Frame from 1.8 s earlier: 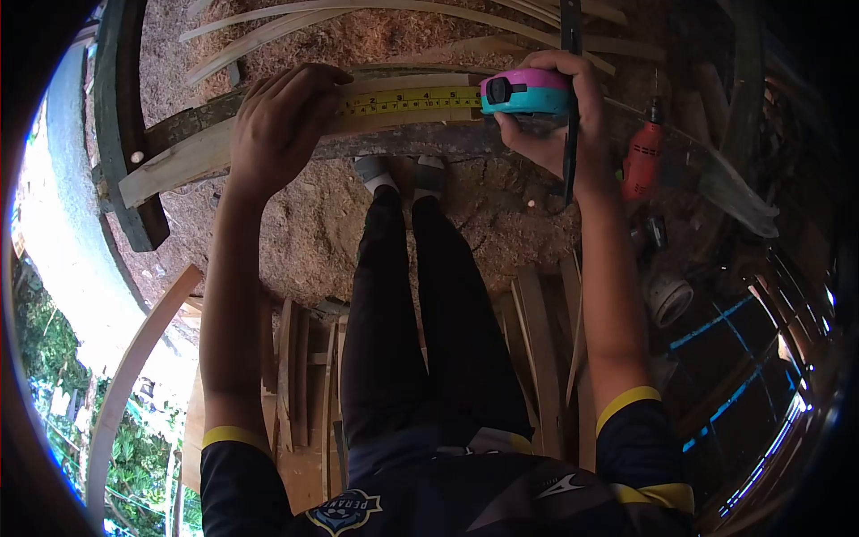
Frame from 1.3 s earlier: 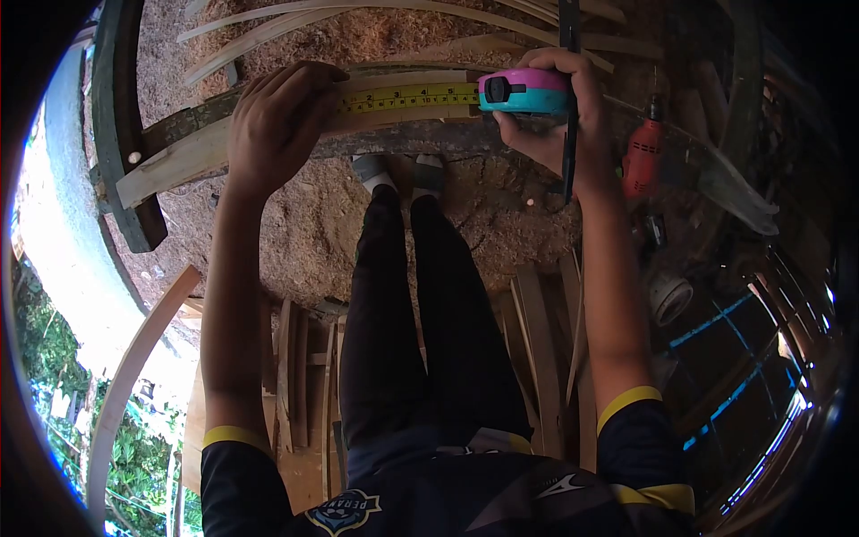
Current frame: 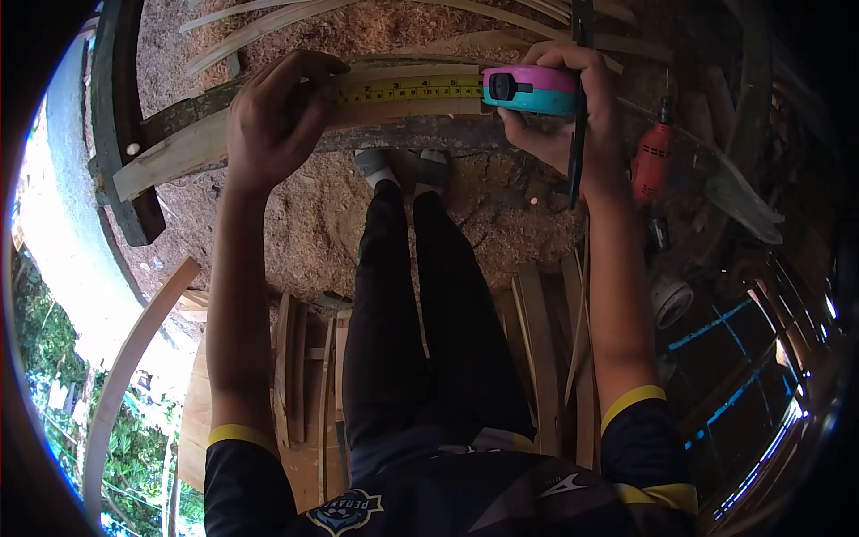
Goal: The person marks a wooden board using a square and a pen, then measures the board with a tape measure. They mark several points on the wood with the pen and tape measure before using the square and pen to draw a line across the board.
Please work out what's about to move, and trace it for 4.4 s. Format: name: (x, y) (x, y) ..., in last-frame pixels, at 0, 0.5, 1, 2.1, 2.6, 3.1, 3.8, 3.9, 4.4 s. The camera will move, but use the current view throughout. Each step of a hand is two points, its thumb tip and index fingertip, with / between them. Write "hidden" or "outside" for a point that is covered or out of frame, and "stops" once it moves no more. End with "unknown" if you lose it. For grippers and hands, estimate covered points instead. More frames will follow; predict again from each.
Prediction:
pink and teal tape measure: (530, 90) (514, 94) stops
black pen: (578, 138) (566, 144) (562, 143) (562, 140) (560, 141) (560, 140) (567, 140) stops
left hand: (322, 85)/(336, 69) (307, 99)/(325, 73) (319, 96)/(325, 79) (333, 83)/(335, 73) (344, 84)/(334, 76) (344, 85)/(336, 75) (334, 82)/(334, 72) stops
right hand: (499, 111)/(533, 63) (483, 117)/(518, 66) (486, 118)/(515, 68) (486, 111)/(517, 65) (483, 113)/(517, 66) (495, 115)/(517, 61) (501, 113)/(520, 64) stops

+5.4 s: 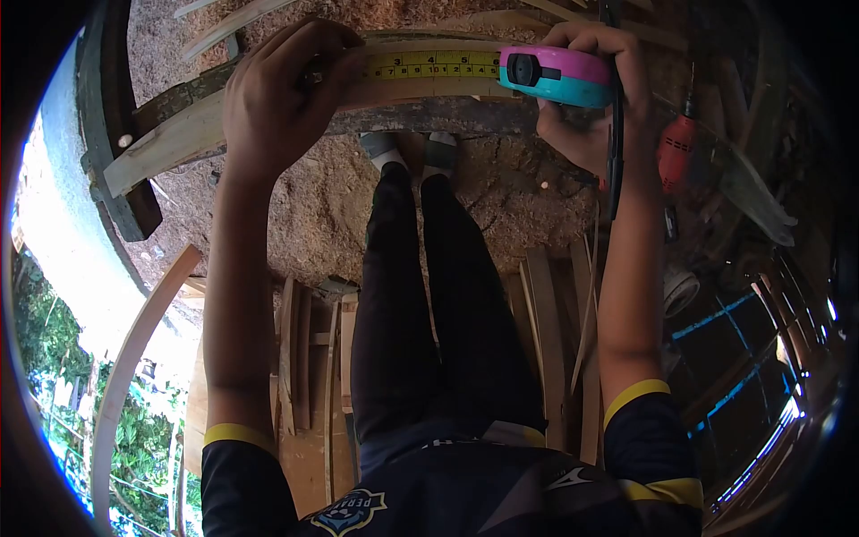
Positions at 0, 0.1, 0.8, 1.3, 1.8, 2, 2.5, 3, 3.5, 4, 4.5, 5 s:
pink and teal tape measure: (554, 75) (555, 75) (555, 75) (557, 76) (519, 183) (470, 191) (397, 150) (331, 140) (321, 121) (329, 108) (359, 104) (372, 101)
black pen: (616, 134) (617, 134) (619, 135) (616, 145) (571, 224) (528, 223) (495, 231) (575, 170) (563, 139) (575, 138) (593, 141) (598, 140)
left hand: (357, 57)/(348, 48) (351, 57)/(345, 49) (361, 57)/(348, 51) (356, 52)/(348, 46) (440, 202)/(458, 132) (432, 211)/(422, 132) (375, 195)/(365, 116) (344, 165)/(330, 91) (353, 150)/(320, 77) (365, 144)/(343, 57) (389, 137)/(379, 58) (407, 139)/(397, 60)
right hand: (539, 99)/(565, 51) (540, 98)/(564, 50) (542, 96)/(568, 49) (542, 99)/(567, 56) (479, 205)/(542, 161) (438, 225)/(497, 180) (412, 233)/(438, 166) (508, 125)/(551, 85) (511, 102)/(525, 82) (523, 103)/(535, 88) (544, 103)/(557, 90) (547, 106)/(562, 90)

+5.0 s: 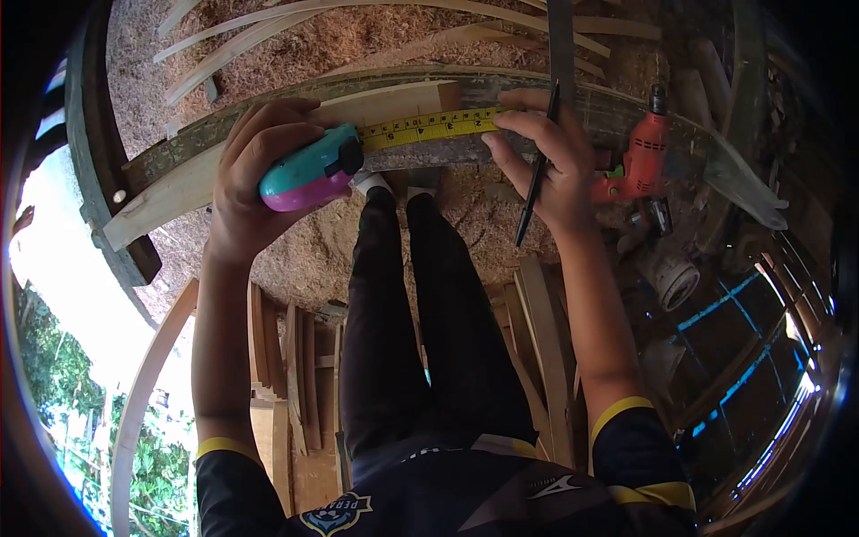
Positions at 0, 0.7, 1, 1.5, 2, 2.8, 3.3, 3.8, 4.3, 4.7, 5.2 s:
black pen: (538, 165) (533, 168) (531, 168) (528, 166) (524, 176) (530, 164) (528, 165) (527, 166) (534, 163) (541, 132) (503, 132)
right hand: (483, 139)/(496, 120) (479, 139)/(489, 121) (478, 139)/(487, 122) (476, 135)/(482, 118) (475, 147)/(479, 130) (482, 135)/(483, 121) (481, 137)/(483, 125) (480, 137)/(481, 126) (479, 137)/(479, 108) (480, 90)/(461, 72) (403, 114)/(399, 102)

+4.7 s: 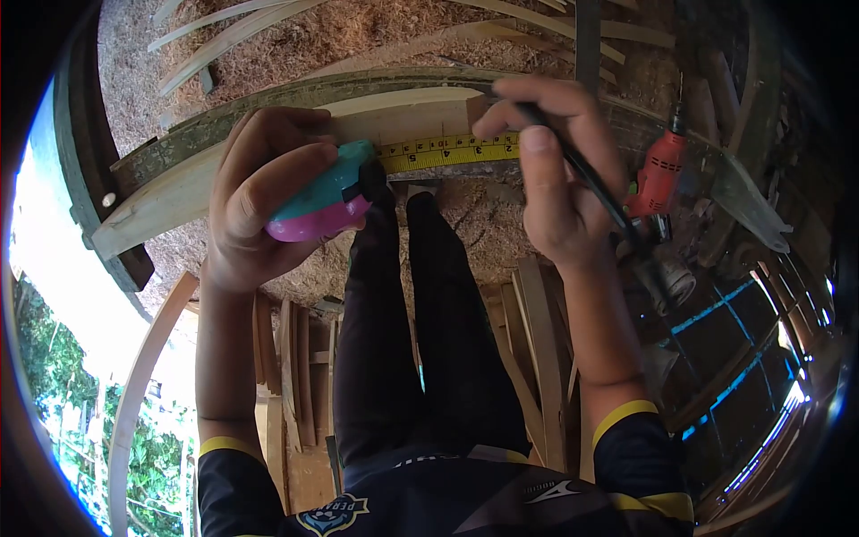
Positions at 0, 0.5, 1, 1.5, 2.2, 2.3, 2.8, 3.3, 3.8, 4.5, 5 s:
pink and teal tape measure: (327, 195) (332, 194) (331, 194) (332, 195) (333, 195) (333, 195) (332, 194) (334, 196) (238, 264) (418, 241) (545, 178)
black pen: (591, 181) (546, 173) (539, 144) (536, 148) (538, 147) (538, 147) (539, 142) (543, 151) (589, 159) (571, 177) (653, 262)
metal try square: (588, 59) (588, 59) (588, 59) (588, 59) (588, 59) (588, 59) (588, 59) (588, 59) (588, 59) (575, 78) (691, 156)
left hand: (371, 218)/(341, 145) (370, 225)/(341, 145) (370, 223)/(340, 142) (367, 222)/(339, 144) (362, 230)/(333, 144) (363, 231)/(333, 143) (364, 231)/(333, 142) (370, 227)/(340, 154) (274, 294)/(190, 268) (453, 268)/(421, 247) (548, 203)/(592, 178)
right hand: (528, 123)/(504, 96) (430, 139)/(426, 125) (424, 153)/(434, 135) (422, 152)/(432, 137) (422, 150)/(432, 135) (421, 149)/(432, 135) (421, 149)/(431, 134) (425, 147)/(435, 135) (572, 120)/(597, 111) (568, 154)/(605, 143) (642, 227)/(676, 219)

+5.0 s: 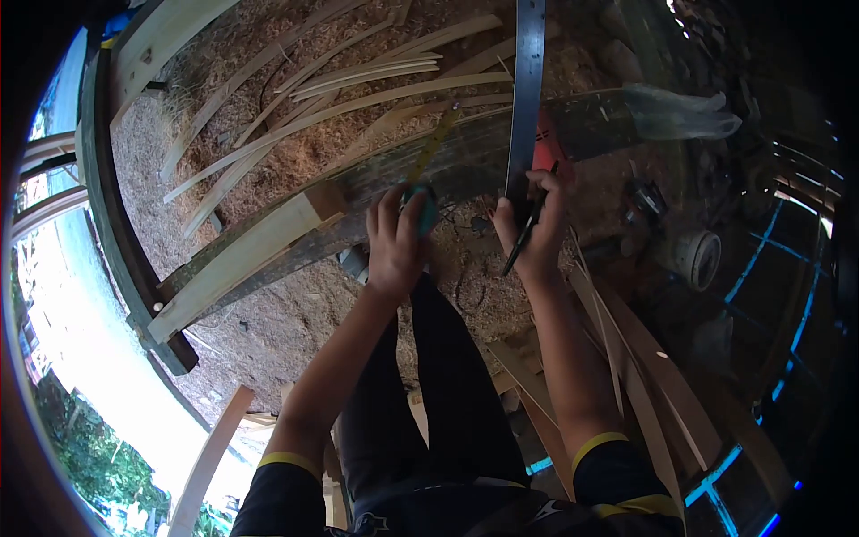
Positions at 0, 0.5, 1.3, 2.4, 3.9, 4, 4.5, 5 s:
pink and teal tape measure: (420, 211) (444, 189) (435, 188) stops
black pen: (529, 226) (542, 266) (335, 288) (334, 255) (340, 251) (341, 251) (344, 250) (347, 249)
metal try square: (525, 114) (524, 142) (253, 204) (261, 194) (262, 195) (260, 193) (256, 185) (261, 190)
left hand: (419, 227)/(417, 191) (430, 227)/(444, 181) (241, 212)/(232, 193) (265, 230)/(248, 187) (269, 224)/(248, 181) (268, 225)/(249, 181) (270, 224)/(244, 178) (271, 222)/(241, 174)
right hand: (497, 202)/(525, 175) (516, 246)/(537, 219) (328, 300)/(302, 271) (316, 269)/(305, 253) (323, 267)/(306, 248) (323, 266)/(307, 247) (324, 264)/(310, 244) (332, 257)/(310, 243)

